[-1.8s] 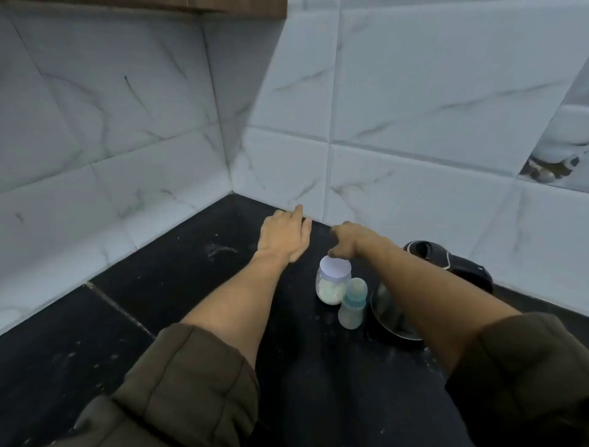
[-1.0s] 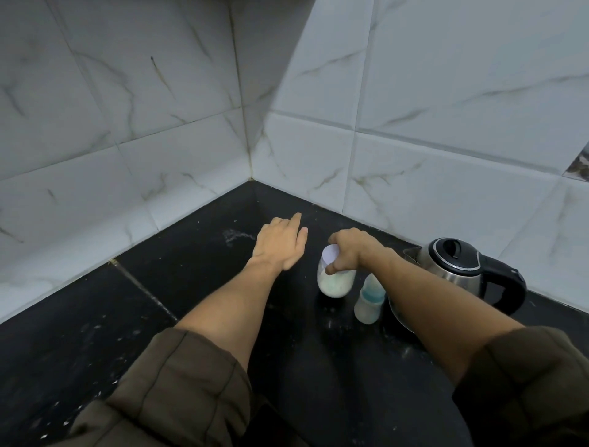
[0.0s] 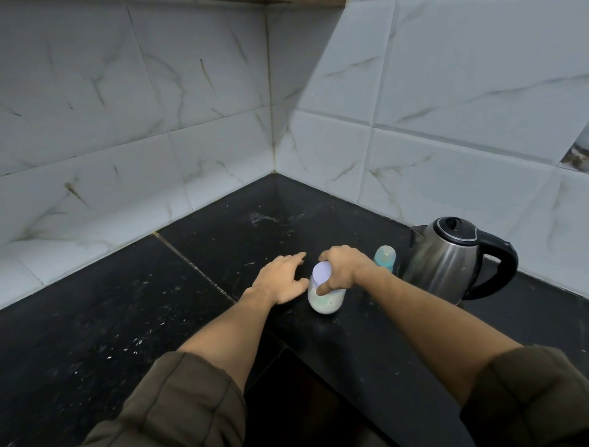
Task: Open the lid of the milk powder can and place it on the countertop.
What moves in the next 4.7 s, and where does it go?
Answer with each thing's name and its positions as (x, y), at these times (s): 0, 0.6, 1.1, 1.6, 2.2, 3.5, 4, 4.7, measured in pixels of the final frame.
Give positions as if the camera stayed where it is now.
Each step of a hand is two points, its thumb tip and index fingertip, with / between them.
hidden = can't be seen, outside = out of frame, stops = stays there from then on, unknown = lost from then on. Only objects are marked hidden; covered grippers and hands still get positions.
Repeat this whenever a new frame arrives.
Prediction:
left hand: (304, 281)/(301, 252) (337, 311)/(320, 275) (340, 308)/(329, 281) (340, 308)/(331, 278) (339, 308)/(330, 281) stops
right hand: (317, 293)/(324, 268) (320, 297)/(333, 273) (333, 296)/(326, 270) (324, 291)/(328, 254) (328, 294)/(323, 248) (341, 292)/(322, 256) (339, 292)/(319, 257) (331, 293)/(319, 251)

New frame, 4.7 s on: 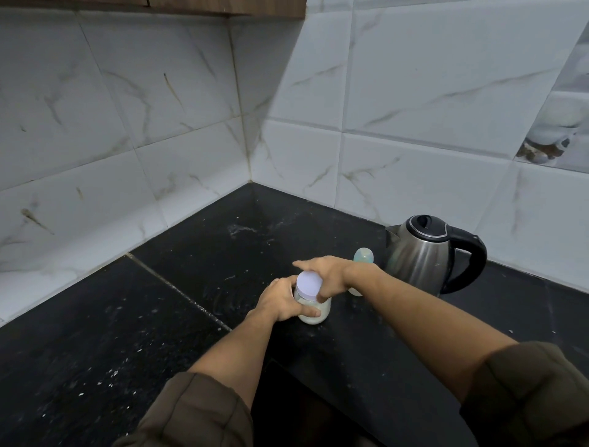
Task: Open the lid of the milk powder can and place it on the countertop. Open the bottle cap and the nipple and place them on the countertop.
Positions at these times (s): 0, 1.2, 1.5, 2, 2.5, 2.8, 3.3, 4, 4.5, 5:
glass jar of milk powder: (313, 306) (313, 305) (311, 291) stops
lavender jar lid: (309, 284) (308, 278) (298, 230) (245, 269) (246, 295) stops
clear baby bottle: (357, 286) (357, 286) (357, 286) (357, 286) (357, 286) (357, 286) (357, 286) (362, 272) (371, 272) (367, 277)
clear bottle cap: (364, 256) (364, 256) (364, 256) (364, 256) (364, 256) (364, 256) (364, 256) (366, 246) (383, 241) (397, 231)
bottle nipple with teal ring: (363, 261) (363, 261) (363, 261) (363, 261) (363, 261) (363, 261) (363, 261) (364, 256) (378, 255) (371, 253)
left hand: (322, 315)/(310, 290) (320, 317)/(309, 291) (306, 322)/(279, 276) (207, 286)/(205, 270) (205, 287)/(204, 274) (224, 265)/(225, 253) (312, 238)/(311, 226) (359, 262)/(351, 241) (389, 268)/(377, 258) (381, 269)/(367, 258)
right hand: (313, 300)/(298, 259) (316, 289)/(291, 261) (289, 246)/(290, 215) (244, 279)/(255, 270) (248, 307)/(258, 290) (252, 262)/(263, 252) (349, 250)/(352, 240) (360, 252)/(371, 246) (371, 249)/(386, 247) (391, 245)/(392, 230)

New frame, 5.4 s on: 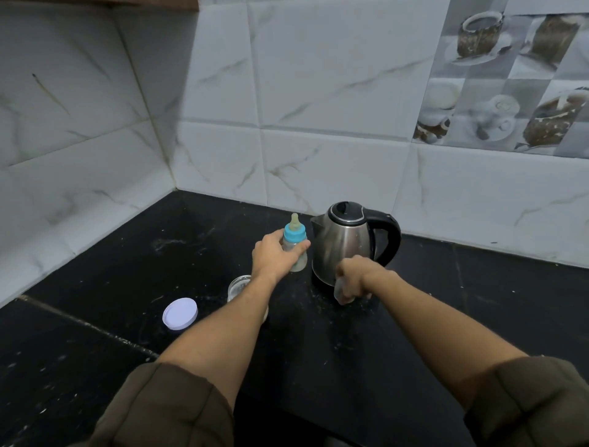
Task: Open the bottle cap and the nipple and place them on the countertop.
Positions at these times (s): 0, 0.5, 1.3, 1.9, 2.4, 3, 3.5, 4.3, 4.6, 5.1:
clear baby bottle: (295, 255) (300, 262) (295, 260) (304, 271) (304, 274) (304, 274) (302, 281) stops
clear bottle cap: (343, 290) (347, 320) stops
bottle nipple with teal ring: (294, 230) (300, 238) (298, 233) (304, 246) (308, 247) (308, 251) (307, 258) stops
left hand: (308, 242)/(293, 236) (313, 250)/(296, 242) (314, 251)/(299, 247) (320, 268)/(308, 260) (319, 268)/(305, 266) (320, 273)/(308, 255) (319, 281)/(306, 263) stops
right hand: (351, 298)/(345, 287) (351, 335)/(346, 308) (286, 240)/(307, 235) (299, 259)/(312, 244) (296, 257)/(310, 244) (313, 268)/(293, 239) (313, 267)/(300, 251) (297, 263)/(310, 246) (309, 272)/(297, 247) (317, 269)/(300, 256)

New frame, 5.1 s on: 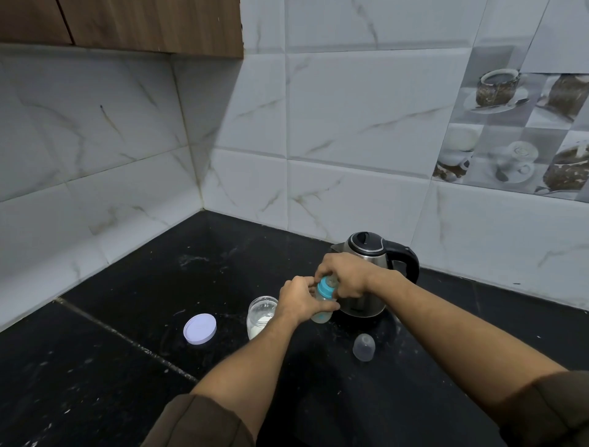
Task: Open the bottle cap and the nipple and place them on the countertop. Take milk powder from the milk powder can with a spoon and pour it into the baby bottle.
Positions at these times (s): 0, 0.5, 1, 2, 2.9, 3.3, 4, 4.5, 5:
glass jar of milk powder: (261, 317) (261, 317) (261, 317) (261, 317) (261, 317) (261, 317) (248, 287) (257, 279) (256, 275)
clear baby bottle: (322, 307) (324, 311) (321, 319) (325, 325) stops
bottle nipple with teal ring: (328, 286) (328, 284) (354, 324) (356, 376) stops
left hand: (340, 308)/(325, 292) (339, 314)/(327, 298) (336, 321)/(321, 308) (349, 326)/(320, 304) (264, 282)/(246, 271) (270, 332)/(247, 294) (268, 304)/(249, 280) (276, 299)/(254, 267) (274, 294)/(255, 268)
right hand: (335, 295)/(319, 281) (331, 295)/(324, 278) (353, 337)/(352, 318) (357, 394)/(355, 362) (277, 297)/(274, 302) (270, 306)/(267, 308) (268, 299)/(277, 296) (262, 301)/(281, 295) (278, 288)/(282, 288)

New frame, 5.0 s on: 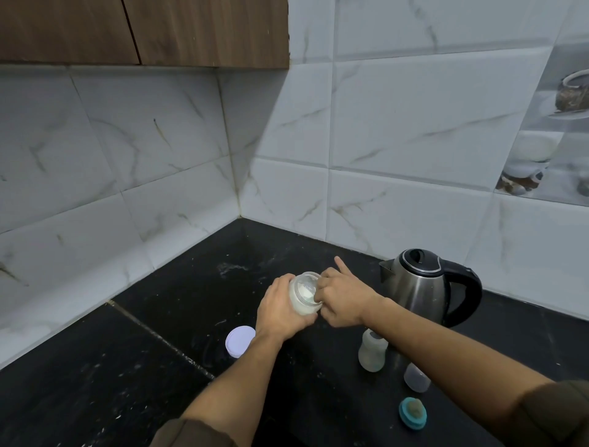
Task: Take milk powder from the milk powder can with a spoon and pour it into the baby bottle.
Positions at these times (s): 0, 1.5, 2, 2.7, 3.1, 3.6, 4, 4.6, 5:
glass jar of milk powder: (306, 294) (323, 289) (326, 287) (319, 280) (319, 281) (316, 301) (307, 325) (310, 328) (310, 328)
pale green measuring scoop: hidden (329, 288) (330, 285) (324, 275) (325, 280) (329, 286) (330, 294) (344, 286) (374, 286)
left hand: (321, 313)/(300, 284) (338, 308)/(317, 276) (340, 306)/(318, 274) (333, 301)/(306, 268) (332, 301)/(307, 270) (332, 320)/(305, 295) (324, 342)/(297, 318) (350, 322)/(285, 265) (394, 337)/(330, 266)
right hand: (325, 307)/(328, 307) (343, 283)/(335, 287) (344, 289)/(340, 289) (349, 278)/(343, 278) (349, 281)/(343, 281) (353, 289)/(347, 287) (355, 300)/(349, 298) (368, 294)/(362, 291) (400, 296)/(393, 293)

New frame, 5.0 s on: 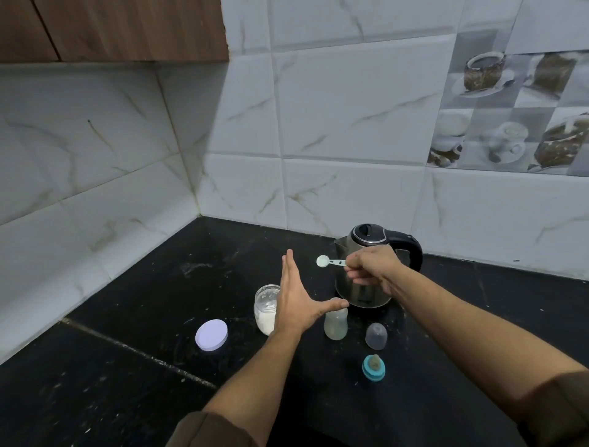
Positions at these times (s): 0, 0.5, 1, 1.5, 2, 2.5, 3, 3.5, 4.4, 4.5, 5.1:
clear baby bottle: (336, 322) (336, 319) (334, 296) (322, 271) (319, 266) (324, 268) (326, 296) (326, 312) stops
pale green measuring scoop: (329, 262) (350, 278) (348, 274) (335, 254) (327, 247) (332, 249) (334, 256) (337, 261) (316, 229) (305, 237) (271, 298)
left hand: (349, 303)/(288, 249) (355, 333)/(324, 304) (345, 304)/(330, 292) (332, 279)/(321, 267) (331, 270)/(318, 256) (337, 271)/(322, 258) (338, 303)/(321, 290) (341, 322)/(322, 306) (270, 224)/(253, 221) (255, 223)/(242, 222) (241, 246)/(239, 249)
right hand: (353, 267)/(347, 265) (373, 285)/(367, 283) (369, 279)/(365, 279) (352, 254)/(347, 256) (352, 252)/(342, 251) (355, 253)/(347, 253) (352, 255)/(349, 253) (357, 263)/(354, 261) (339, 227)/(332, 226) (323, 237)/(316, 237) (279, 291)/(273, 298)

